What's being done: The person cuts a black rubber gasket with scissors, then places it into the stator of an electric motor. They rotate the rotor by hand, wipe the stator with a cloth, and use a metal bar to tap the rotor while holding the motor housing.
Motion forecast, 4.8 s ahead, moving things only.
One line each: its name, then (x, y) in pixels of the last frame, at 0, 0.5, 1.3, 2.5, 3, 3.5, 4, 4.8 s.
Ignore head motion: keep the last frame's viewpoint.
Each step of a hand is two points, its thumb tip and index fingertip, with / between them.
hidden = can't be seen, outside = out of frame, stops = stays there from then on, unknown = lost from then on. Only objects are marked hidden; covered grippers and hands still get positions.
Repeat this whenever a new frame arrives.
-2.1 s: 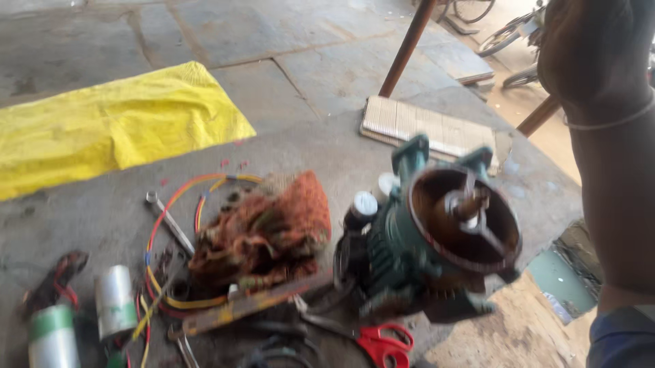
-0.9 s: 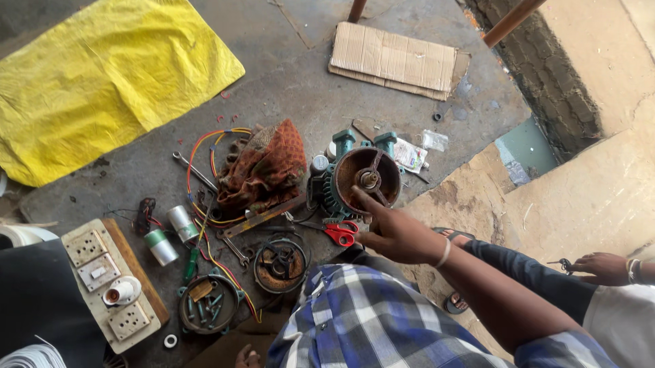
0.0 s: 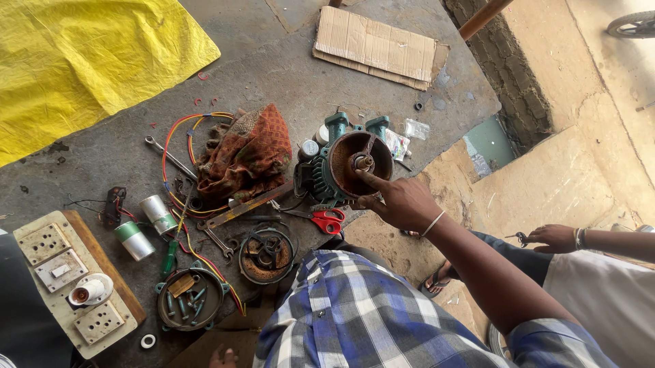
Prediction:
black three-spoke rubber gasket: (267, 251) (267, 251) (267, 251) (267, 251) (267, 251) (267, 251) (277, 241) (252, 273)
left hand: (228, 317)/(216, 312) (238, 322)/(225, 319) (309, 340)/(293, 338) (318, 331)/(307, 330) (312, 336)/(303, 332) (281, 331)/(274, 326) (275, 258)/(263, 250) (270, 264)/(258, 258)
right hand: (360, 199)/(359, 168) (387, 175)/(385, 160) (380, 136)/(360, 156) (395, 131)/(370, 124) (387, 145)/(346, 139) (385, 188)/(352, 173) (415, 182)/(399, 155) (476, 207)/(480, 175)

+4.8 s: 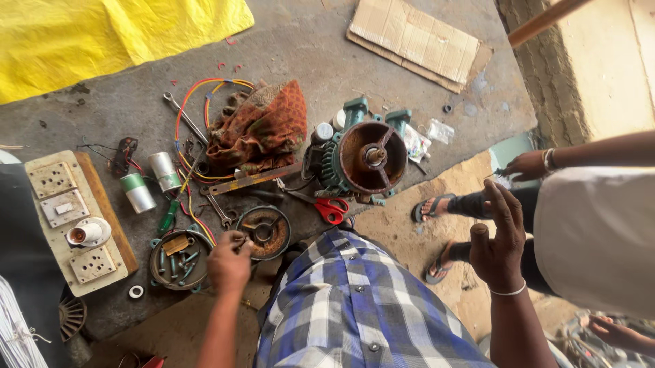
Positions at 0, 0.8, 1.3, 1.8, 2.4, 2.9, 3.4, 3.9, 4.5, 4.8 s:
black three-spoke rubber gasket: (242, 245) (401, 162) (376, 156) (372, 156) (376, 155) stops
left hand: (256, 239)/(246, 230) (358, 170)/(364, 163) (350, 155)/(341, 154) (348, 157)/(339, 148) (363, 154)/(360, 143) (369, 156)/(371, 149) (365, 156)/(370, 148) (366, 158)/(369, 149) (368, 164)/(370, 148) (368, 164)/(369, 149)
right hand: (478, 218)/(488, 183) (443, 156)/(445, 111) (408, 144)/(414, 110) (402, 141)/(411, 110) (408, 140)/(412, 115) (405, 153)/(394, 144) (401, 154)/(385, 142) (404, 148)/(389, 138) (402, 169)/(387, 152) (398, 176)/(386, 166)

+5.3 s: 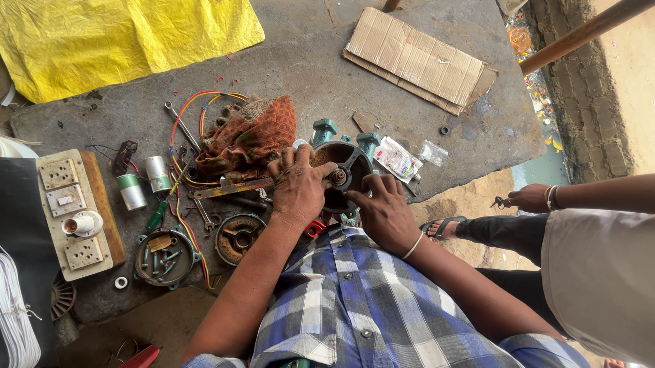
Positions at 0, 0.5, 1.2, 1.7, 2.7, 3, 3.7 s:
left hand: (331, 184)/(334, 168) (328, 190)/(329, 178) (327, 214)/(335, 208) (326, 212)/(334, 206) (314, 190)/(327, 168) (318, 189)/(329, 169) (311, 190)/(324, 169)
right hand: (361, 206)/(347, 193) (382, 218)/(360, 207) (368, 220)/(362, 187) (366, 214)/(362, 190) (359, 166)/(346, 156) (351, 162)/(344, 155) (370, 198)/(344, 172)

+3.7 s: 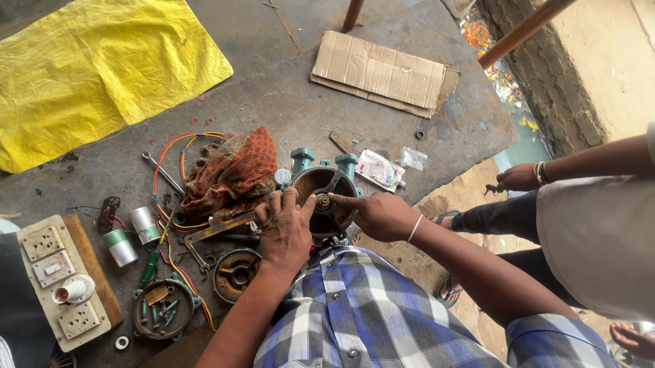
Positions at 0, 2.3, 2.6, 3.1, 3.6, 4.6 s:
black three-spoke rubber gasket: (324, 201) (317, 202) (317, 202) (309, 200) (306, 199) (301, 198)
left hand: (301, 217)/(311, 195) (289, 223)/(280, 191) (292, 227)/(279, 193) (283, 227)/(264, 190) (283, 228)/(265, 190) (284, 227)/(260, 188)
right hand: (360, 215)/(331, 193) (351, 256)/(350, 241) (361, 250)/(352, 217) (368, 230)/(348, 203) (357, 192)/(334, 172) (350, 174)/(333, 161)

